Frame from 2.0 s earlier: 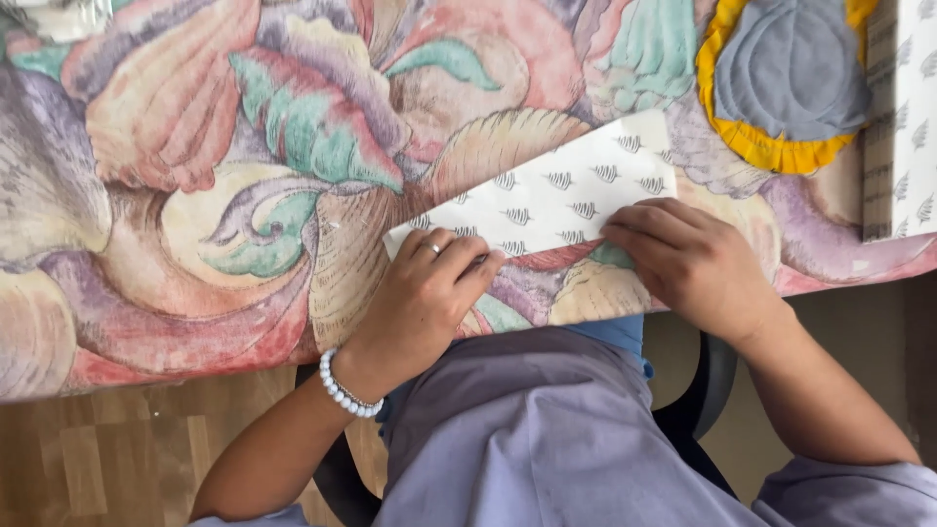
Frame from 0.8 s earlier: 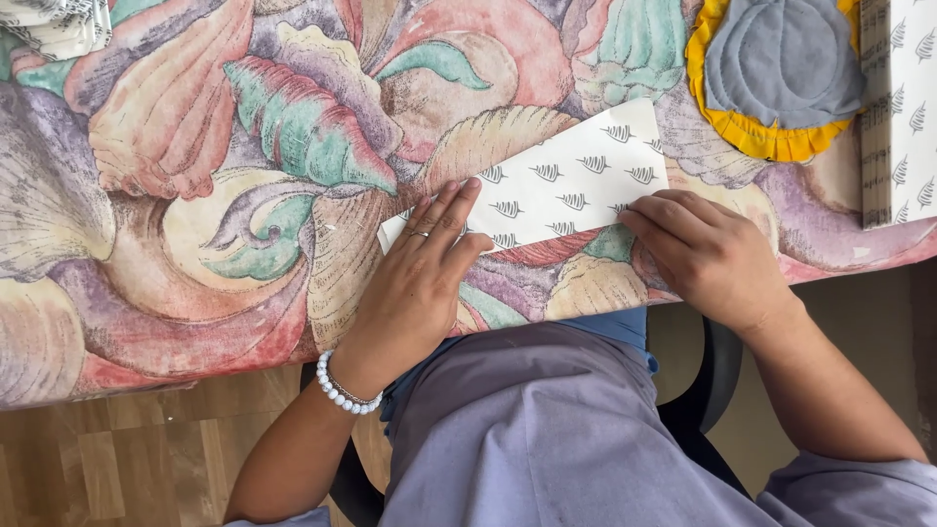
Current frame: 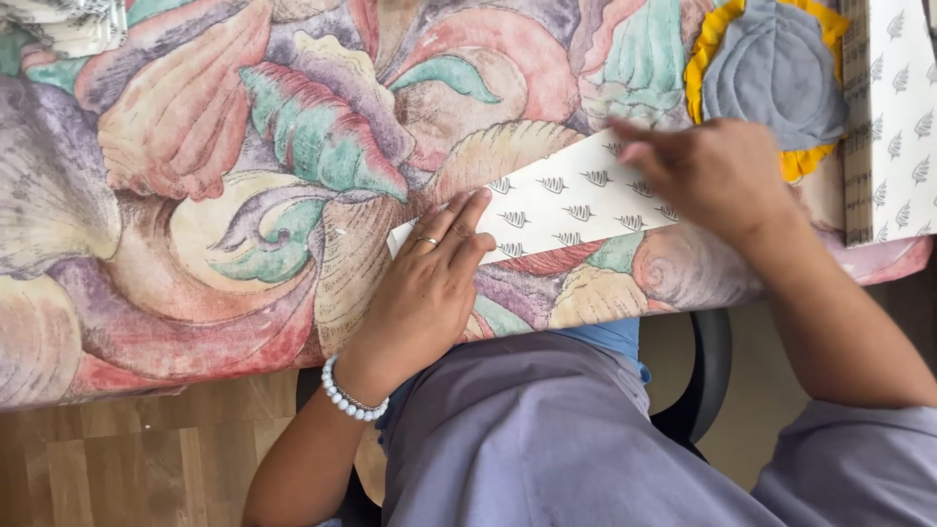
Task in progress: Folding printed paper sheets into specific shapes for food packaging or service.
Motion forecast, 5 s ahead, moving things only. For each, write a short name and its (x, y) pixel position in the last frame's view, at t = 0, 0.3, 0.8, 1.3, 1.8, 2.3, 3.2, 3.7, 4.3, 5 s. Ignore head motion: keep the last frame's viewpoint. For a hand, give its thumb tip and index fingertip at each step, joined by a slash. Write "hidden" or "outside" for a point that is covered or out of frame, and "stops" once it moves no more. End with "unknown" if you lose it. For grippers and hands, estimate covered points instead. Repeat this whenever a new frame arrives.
folded leaf-print paper wrapper: (553, 199) (554, 195) (563, 192) (559, 196) (700, 234) (877, 122) (901, 102) stops
left hand: (464, 267)/(491, 248) (462, 271)/(522, 241) (481, 217)/(476, 192) (536, 187)/(505, 198) (606, 182)/(557, 186) outside outside outside outside outside
right hand: (619, 152)/(614, 129) (638, 124)/(662, 140) (579, 148)/(601, 108) (579, 179)/(596, 176) (890, 208)/(886, 200) outside outside outside outside outside

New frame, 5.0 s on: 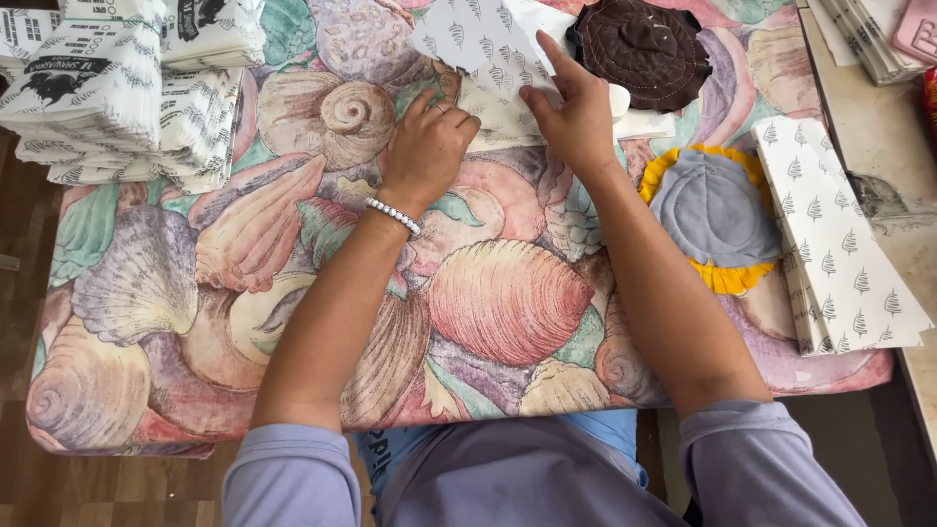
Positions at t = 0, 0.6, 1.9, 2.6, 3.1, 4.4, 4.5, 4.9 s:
leaf-print paper sheet with logo: (490, 47) (491, 42) (418, 176) (424, 165) (436, 164) (435, 153) stops
left hand: (464, 129)/(478, 128) (425, 71)/(446, 86) (329, 164)/(324, 140) (328, 175)/(324, 147) (307, 175)/(300, 179) (310, 174)/(310, 160) (310, 175)/(310, 174) (310, 177)/(311, 165)
right hand: (524, 91)/(539, 35) (508, 90)/(529, 27) (467, 155)/(503, 60) (503, 161)/(540, 60) (526, 157)/(564, 83) (515, 168)/(557, 92) (512, 169)/(553, 93) (519, 174)/(554, 98)

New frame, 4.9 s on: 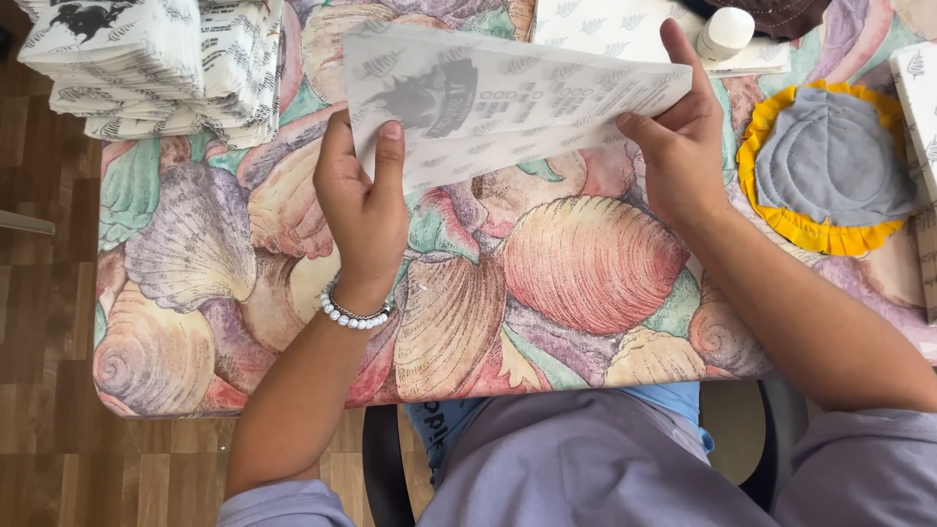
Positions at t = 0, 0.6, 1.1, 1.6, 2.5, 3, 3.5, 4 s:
leaf-print paper sheet with logo: (501, 100) (494, 101) (484, 106) (549, 251) (537, 229) (526, 230) (525, 237) (522, 238)
left hand: (392, 122)/(390, 108) (393, 124)/(394, 109) (393, 133)/(397, 125) (418, 165)/(416, 135) (445, 154)/(451, 152) (440, 151)/(445, 151) (438, 154)/(443, 154) (431, 148)/(438, 153)
right hand: (614, 118)/(663, 22) (658, 56)/outside (534, 23)/(534, 21) (534, 170)/(527, 165) (513, 146)/(511, 147) (512, 146)/(506, 145) (518, 158)/(515, 158) (523, 156)/(498, 149)

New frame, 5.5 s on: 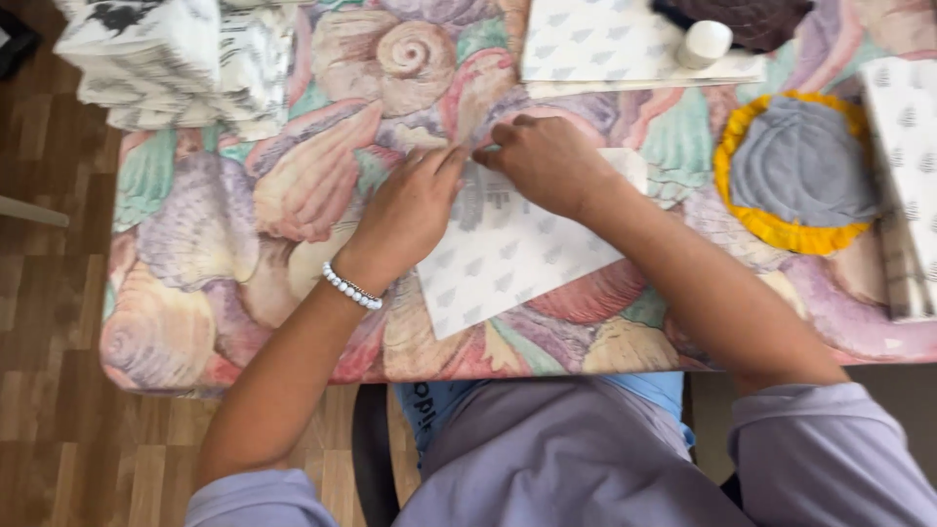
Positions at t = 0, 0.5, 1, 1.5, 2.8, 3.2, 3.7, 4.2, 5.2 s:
left hand: (451, 182)/(463, 158) (454, 191)/(465, 155) (460, 197)/(475, 147) (459, 202)/(483, 160) (462, 190)/(502, 155) (459, 189)/(485, 153) (484, 197)/(489, 153) (485, 194)/(487, 151) (491, 193)/(486, 163)
right hand: (512, 159)/(489, 162) (592, 144)/(560, 152) (621, 154)/(554, 143) (608, 172)/(559, 168) (626, 176)/(623, 175) (559, 164)/(537, 157) (535, 179)/(522, 170) (601, 181)/(597, 182) (588, 185)/(586, 183)

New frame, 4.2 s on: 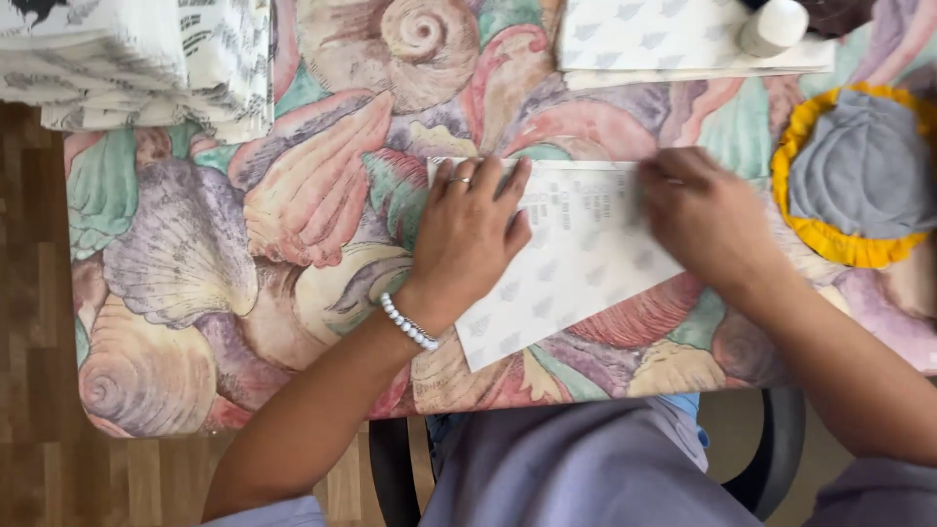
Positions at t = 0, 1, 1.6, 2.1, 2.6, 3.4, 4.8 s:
leaf-print paper sheet with logo: (564, 249) (557, 250) (570, 257) (577, 138) (669, 284) (632, 286) (637, 298)
left hand: (522, 211)/(524, 160) (533, 213)/(524, 175) (602, 207)/(602, 147) (511, 178)/(499, 125) (528, 266)/(518, 201) (500, 278)/(510, 267) (523, 354)/(529, 345)
right hand: (647, 190)/(641, 190) (634, 196)/(629, 191) (757, 189)/(807, 99) (644, 190)/(647, 114) (672, 230)/(610, 200) (550, 387)/(542, 364) (597, 345)/(588, 341)

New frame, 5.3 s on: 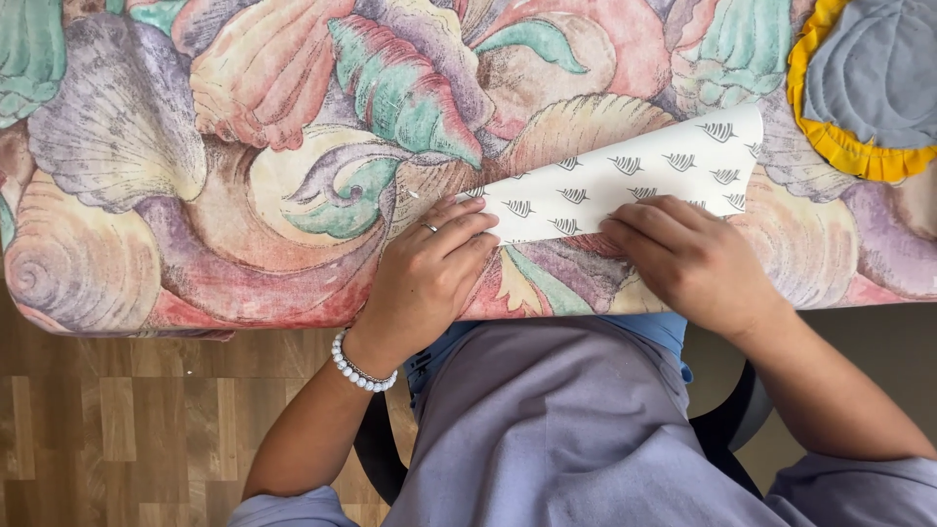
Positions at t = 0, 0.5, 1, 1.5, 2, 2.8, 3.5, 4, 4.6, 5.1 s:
left hand: (488, 246)/(497, 241) (487, 249)/(499, 240) (491, 247)/(495, 244) (481, 246)/(484, 257) (486, 241)/(488, 249) (491, 246)/(501, 234) (490, 262)/(560, 215) (506, 237)/(560, 221) (522, 231)/(558, 215) (526, 237)/(579, 228)
right hand: (623, 233)/(610, 226) (647, 233)/(636, 221) (677, 232)/(660, 218) (606, 237)/(589, 226) (648, 228)/(627, 222) (617, 216)/(599, 187) (735, 122)/(699, 102) (716, 216)/(673, 209) (714, 216)/(670, 211) (681, 229)/(653, 220)

